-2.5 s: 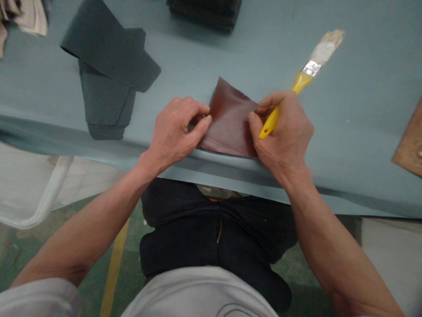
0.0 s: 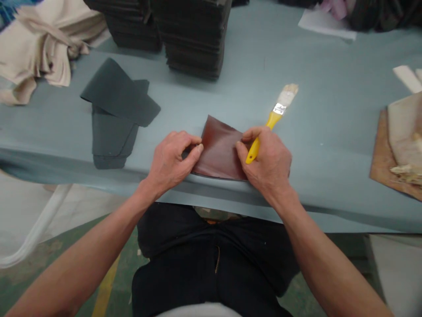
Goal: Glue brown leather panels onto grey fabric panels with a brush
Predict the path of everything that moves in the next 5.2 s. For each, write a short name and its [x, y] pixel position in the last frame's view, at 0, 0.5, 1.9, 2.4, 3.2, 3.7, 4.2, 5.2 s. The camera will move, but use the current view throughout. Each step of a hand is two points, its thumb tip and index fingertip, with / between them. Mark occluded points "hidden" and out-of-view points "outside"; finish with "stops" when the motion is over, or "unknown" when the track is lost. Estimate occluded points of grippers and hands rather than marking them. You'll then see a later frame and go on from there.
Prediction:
yellow-handled glue brush: [273, 121] [268, 123] [271, 124] [259, 128] [273, 147] [289, 151] [289, 152] [324, 171]
brown leather panel with grey backing: [231, 155] [231, 155] [241, 154] stops
left hand: [198, 147]/[201, 148] [193, 141]/[196, 142] [230, 153]/[239, 139] [233, 149]/[234, 128] [234, 146]/[227, 122] [241, 152]/[239, 129] [255, 164]/[267, 145] [267, 177]/[280, 154]
right hand: [241, 143]/[243, 138] [239, 141]/[241, 140] [244, 140]/[241, 142] [241, 143]/[232, 142] [247, 163]/[252, 150] [260, 166]/[266, 153] [260, 165]/[267, 150] [289, 178]/[296, 168]

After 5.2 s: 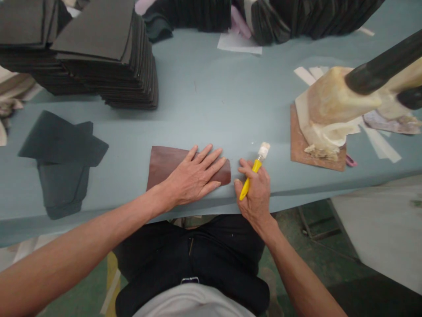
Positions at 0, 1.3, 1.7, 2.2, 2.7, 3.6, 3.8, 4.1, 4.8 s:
yellow-handled glue brush: [255, 169] [256, 170] [256, 170] [260, 168] [212, 150] [217, 151] [217, 152] [212, 152] [254, 158]
left hand: [219, 183]/[225, 161] [230, 202]/[230, 170] [234, 200]/[235, 171] [213, 179]/[208, 155] [206, 177]/[208, 155] [170, 165]/[167, 145] [153, 168]/[152, 152] [136, 181]/[144, 172] [137, 183]/[145, 174]
right hand: [235, 180]/[236, 171] [234, 180]/[236, 172] [237, 180]/[236, 173] [234, 181]/[238, 169] [195, 160]/[200, 147] [199, 169]/[201, 155] [199, 169]/[201, 155] [196, 173]/[195, 161] [236, 164]/[243, 156]

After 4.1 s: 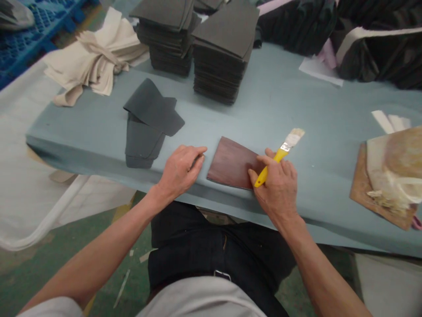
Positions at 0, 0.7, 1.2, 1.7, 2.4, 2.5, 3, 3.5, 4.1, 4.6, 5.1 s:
yellow-handled glue brush: [279, 157] [321, 177] [317, 175] [314, 175] [318, 173] [319, 173] [327, 174] [342, 175] [315, 173] [312, 166] [349, 150]
brown leather panel with grey backing: [237, 166] [237, 166] [237, 166] [237, 166] [249, 166] [248, 166] [253, 165] [258, 163] [247, 132] [227, 131] [240, 155]
grey fabric panel: hidden hidden hidden hidden hidden hidden hidden hidden [278, 130] [253, 128] [267, 159]
left hand: [202, 158]/[206, 152] [203, 160]/[207, 155] [202, 157]/[204, 153] [202, 155]/[203, 152] [212, 162]/[212, 155] [223, 168]/[225, 159] [261, 188]/[265, 168] [259, 175]/[266, 172] [262, 135]/[260, 138] [239, 137]/[234, 139] [240, 164]/[246, 161]
right hand: [252, 171]/[256, 159] [297, 176]/[303, 171] [296, 175]/[298, 170] [289, 176]/[294, 170] [296, 176]/[299, 169] [298, 176]/[301, 169] [305, 172]/[310, 166] [327, 167]/[324, 163] [286, 175]/[290, 169] [288, 164]/[288, 159] [317, 145]/[321, 145]

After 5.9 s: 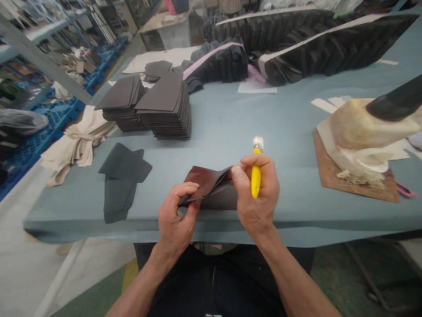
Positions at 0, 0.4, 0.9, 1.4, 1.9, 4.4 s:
yellow-handled glue brush: [257, 164] [250, 179] [238, 180] [229, 183] [257, 184] hidden
brown leather panel with grey backing: [206, 184] [201, 181] [196, 183] [190, 181] [168, 160] [154, 85]
grey fabric panel: [212, 191] [212, 186] [210, 193] [205, 195] [215, 188] [218, 182]
left hand: [195, 195]/[197, 193] [198, 194]/[200, 192] [200, 212]/[197, 180] [195, 194]/[196, 180] [163, 163]/[162, 167] [154, 77]/[156, 73]
right hand: [234, 168]/[240, 166] [221, 180]/[231, 174] [215, 187]/[219, 177] [208, 200]/[209, 184] [239, 206]/[234, 186] unknown

